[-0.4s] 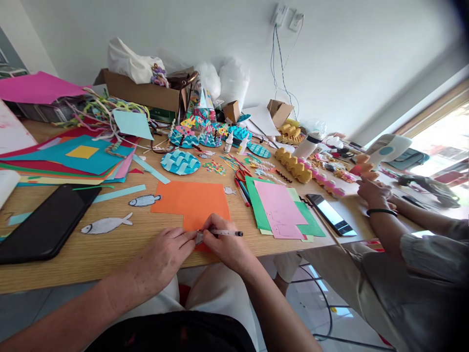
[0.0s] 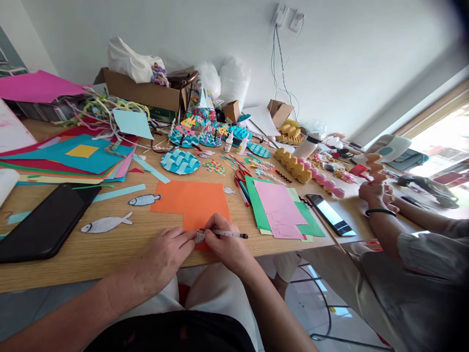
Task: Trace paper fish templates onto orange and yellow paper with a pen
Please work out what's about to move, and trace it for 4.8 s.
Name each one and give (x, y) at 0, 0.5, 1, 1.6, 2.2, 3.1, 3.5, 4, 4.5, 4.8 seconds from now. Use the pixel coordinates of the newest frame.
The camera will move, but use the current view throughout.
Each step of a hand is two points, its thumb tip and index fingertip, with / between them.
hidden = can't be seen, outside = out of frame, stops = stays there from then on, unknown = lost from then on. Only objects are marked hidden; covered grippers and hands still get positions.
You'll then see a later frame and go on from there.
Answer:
clear pen with black ends: (224, 234) (222, 237) (224, 234) (229, 231) (231, 231) (232, 229) (234, 230) (235, 236) (235, 244) (242, 235)
left hand: (182, 247)/(201, 240) (182, 246)/(201, 241) (181, 246)/(202, 240) (185, 246)/(202, 240) (187, 245)/(200, 242) (187, 246)/(203, 245) (189, 246)/(201, 247) (193, 245)/(205, 242) stops
right hand: (208, 233)/(206, 235) (206, 236)/(203, 236) (208, 234)/(207, 236) (214, 233)/(212, 235) (216, 233)/(214, 233) (217, 232)/(215, 232) (219, 232)/(217, 232) (221, 235)/(220, 237) (220, 241)/(217, 241) (224, 234)/(221, 236)

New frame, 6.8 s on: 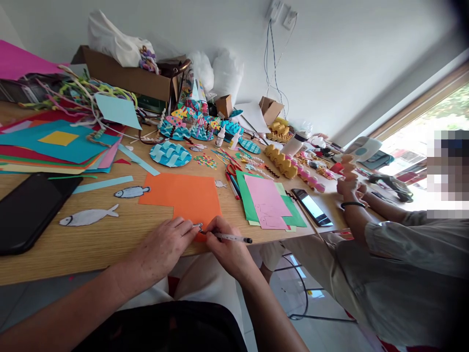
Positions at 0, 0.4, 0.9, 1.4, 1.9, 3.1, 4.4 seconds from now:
left hand: (187, 239)/(197, 234) (185, 238)/(195, 238) (186, 238)/(195, 238) (183, 238)/(196, 237) (183, 239)/(193, 238) (179, 236)/(196, 234) (176, 234)/(193, 238)

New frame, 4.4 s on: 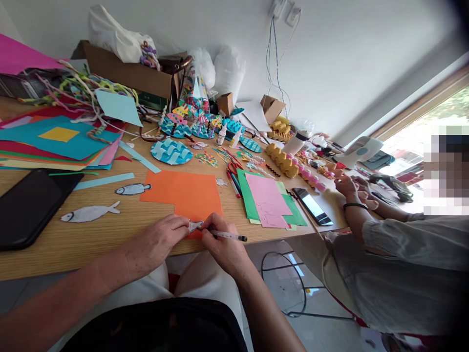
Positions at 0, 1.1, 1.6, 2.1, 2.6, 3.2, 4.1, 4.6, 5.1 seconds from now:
clear pen with black ends: (224, 235) (214, 239) (219, 238) stops
right hand: (207, 233)/(203, 233) (199, 240)/(194, 239) (202, 237)/(198, 238) (198, 240)/(193, 239) (200, 241)/(194, 240) stops

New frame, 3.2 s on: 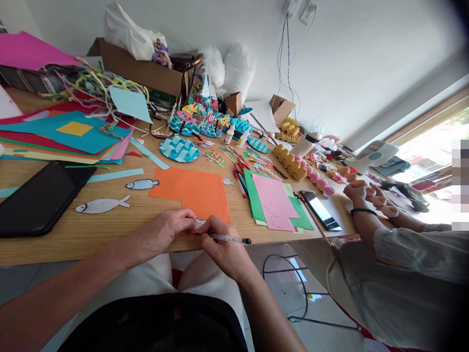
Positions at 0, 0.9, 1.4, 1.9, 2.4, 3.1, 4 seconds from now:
white striped paper fish template: (199, 224) (198, 224) (198, 224) (198, 224) (197, 224) (197, 225) (189, 228)

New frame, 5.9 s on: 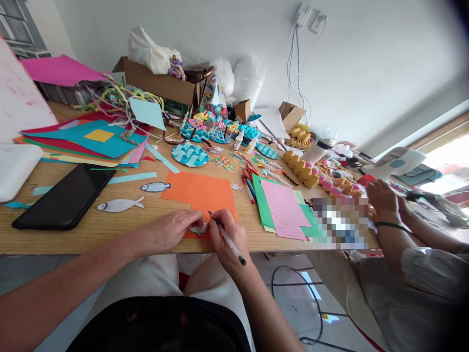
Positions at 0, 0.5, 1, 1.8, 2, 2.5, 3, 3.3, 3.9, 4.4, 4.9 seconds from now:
clear pen with black ends: (228, 239) (229, 237) (221, 230) (217, 230) (215, 230) (214, 229) (237, 236) (227, 235) (228, 238) (243, 236) (245, 238)
white striped paper fish template: (199, 228) (197, 228) (192, 226) (190, 226) (189, 225) (190, 226) (200, 227) (200, 228) (206, 227) (120, 206) (114, 213)
left hand: (191, 226)/(201, 233) (194, 222)/(196, 237) (190, 222)/(192, 238) (188, 220)/(189, 236) (188, 220)/(188, 235) (189, 218)/(188, 231) (193, 218)/(195, 227) (192, 222)/(199, 228) (199, 223)/(213, 226) (118, 200)/(130, 197) (168, 231)/(176, 234)
right hand: (212, 221)/(210, 222) (212, 223)/(210, 223) (201, 233)/(195, 235) (198, 231)/(192, 233) (196, 231)/(191, 233) (195, 228)/(190, 229) (220, 220)/(213, 218) (218, 230)/(210, 217) (222, 229)/(215, 218) (225, 226)/(221, 222) (230, 224)/(228, 223)

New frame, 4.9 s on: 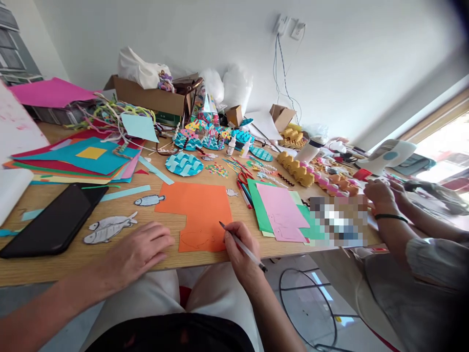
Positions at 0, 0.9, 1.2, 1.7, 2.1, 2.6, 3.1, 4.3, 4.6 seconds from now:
clear pen with black ends: (243, 246) (227, 246) (224, 248) (222, 247) (225, 251) stops
left hand: (164, 246)/(172, 248) (179, 244)/(193, 247) (177, 247)/(194, 249) (179, 247)/(194, 250) (179, 247)/(194, 250) (178, 250)/(194, 250) stops
right hand: (226, 233)/(224, 232) (211, 239)/(207, 241) (208, 240)/(204, 241) (208, 239)/(203, 241) (210, 243)/(207, 247) (210, 240)/(207, 244) (209, 241)/(205, 245) (211, 246)/(208, 250) (209, 241)/(207, 245)

